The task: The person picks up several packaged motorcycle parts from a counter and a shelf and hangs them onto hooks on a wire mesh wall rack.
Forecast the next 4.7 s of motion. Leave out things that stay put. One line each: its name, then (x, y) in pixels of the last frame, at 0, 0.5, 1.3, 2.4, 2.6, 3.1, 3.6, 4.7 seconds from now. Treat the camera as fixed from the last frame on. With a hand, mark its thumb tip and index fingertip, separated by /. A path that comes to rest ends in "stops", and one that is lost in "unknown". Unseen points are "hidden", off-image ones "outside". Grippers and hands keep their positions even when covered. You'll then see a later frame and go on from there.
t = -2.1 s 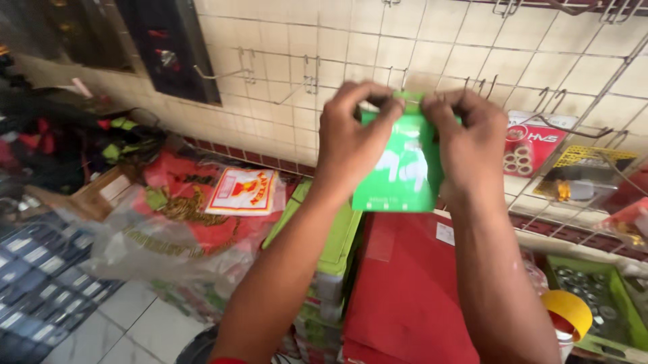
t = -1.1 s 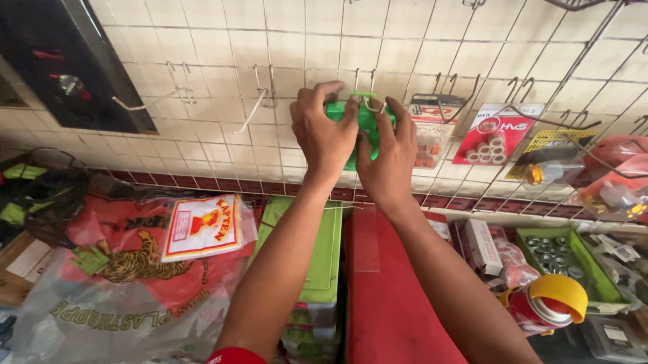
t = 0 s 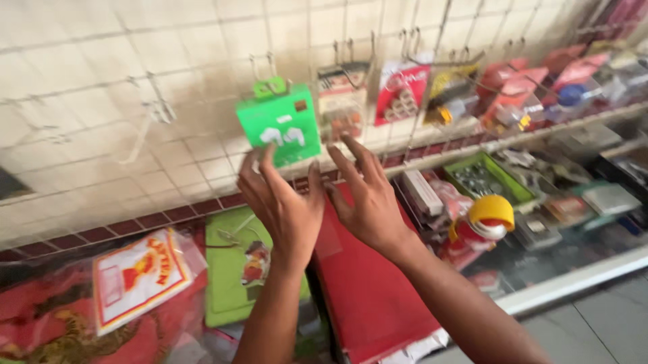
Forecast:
left hand: (316, 169)/(273, 143) (328, 142)/(278, 112) outside outside outside unknown
right hand: (331, 188)/(332, 144) (384, 220)/(388, 183) outside outside outside unknown

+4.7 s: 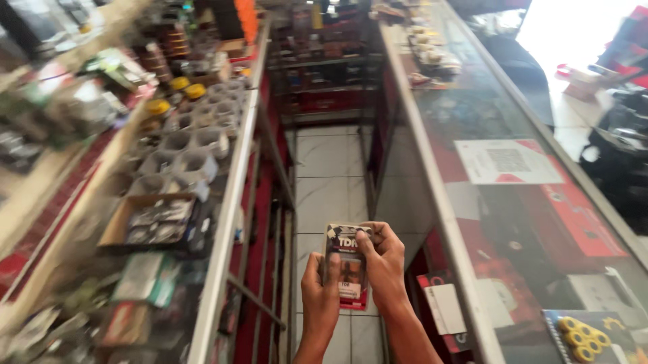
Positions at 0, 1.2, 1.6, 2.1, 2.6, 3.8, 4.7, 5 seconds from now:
checkered TDR roller pack: (348, 267) outside outside outside outside hidden hidden hidden
left hand: (333, 255)/(334, 271) outside outside outside unknown
right hand: (360, 231)/(358, 229) outside outside outside unknown

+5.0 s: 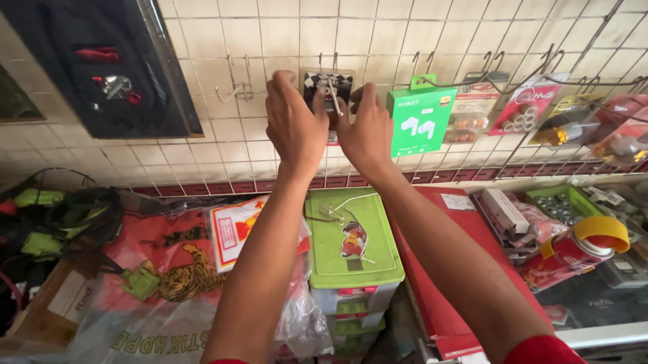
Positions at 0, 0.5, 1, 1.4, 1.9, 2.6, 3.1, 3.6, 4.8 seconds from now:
checkered TDR roller pack: (329, 107) (317, 95) stops
left hand: (323, 91)/(293, 77) (322, 141)/(305, 107) (343, 164)/(324, 121) (522, 254)/(529, 211) outside unknown
right hand: (340, 101)/(356, 99) (341, 154)/(358, 142) (385, 193)/(395, 187) (531, 278)/(540, 270) outside outside unknown

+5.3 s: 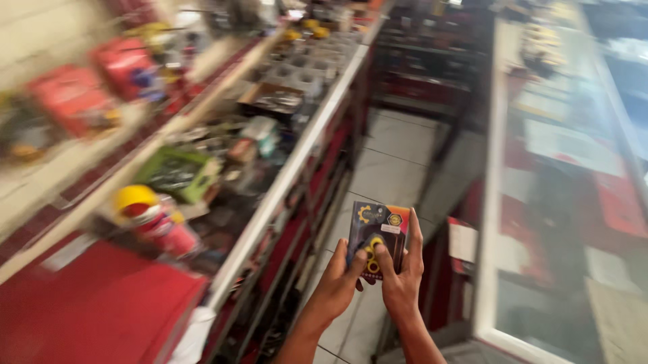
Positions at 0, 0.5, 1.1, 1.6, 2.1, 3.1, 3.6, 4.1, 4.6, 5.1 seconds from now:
blue pack of yellow rollers: (379, 241) (226, 306) outside outside hidden outside outside outside outside hidden
left hand: (366, 251)/(365, 249) (222, 334)/(217, 308) outside unknown
right hand: (379, 245)/(412, 211) (233, 314)/(263, 261) outside/(73, 354) outside unknown

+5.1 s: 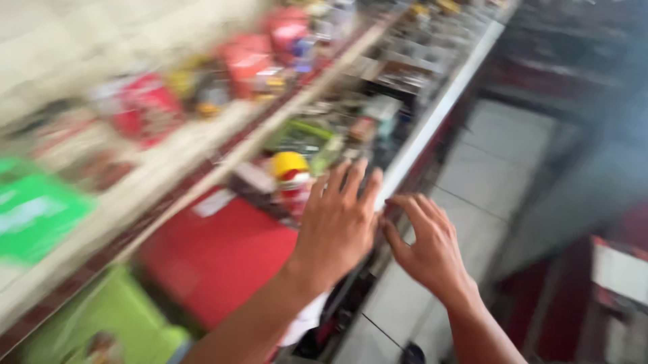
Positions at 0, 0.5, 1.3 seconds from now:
left hand: (378, 212)/(376, 170) (524, 150)/(531, 111) (589, 95)/(599, 71)
right hand: (386, 225)/(392, 200) (535, 155)/(550, 139) (606, 97)/(626, 89)

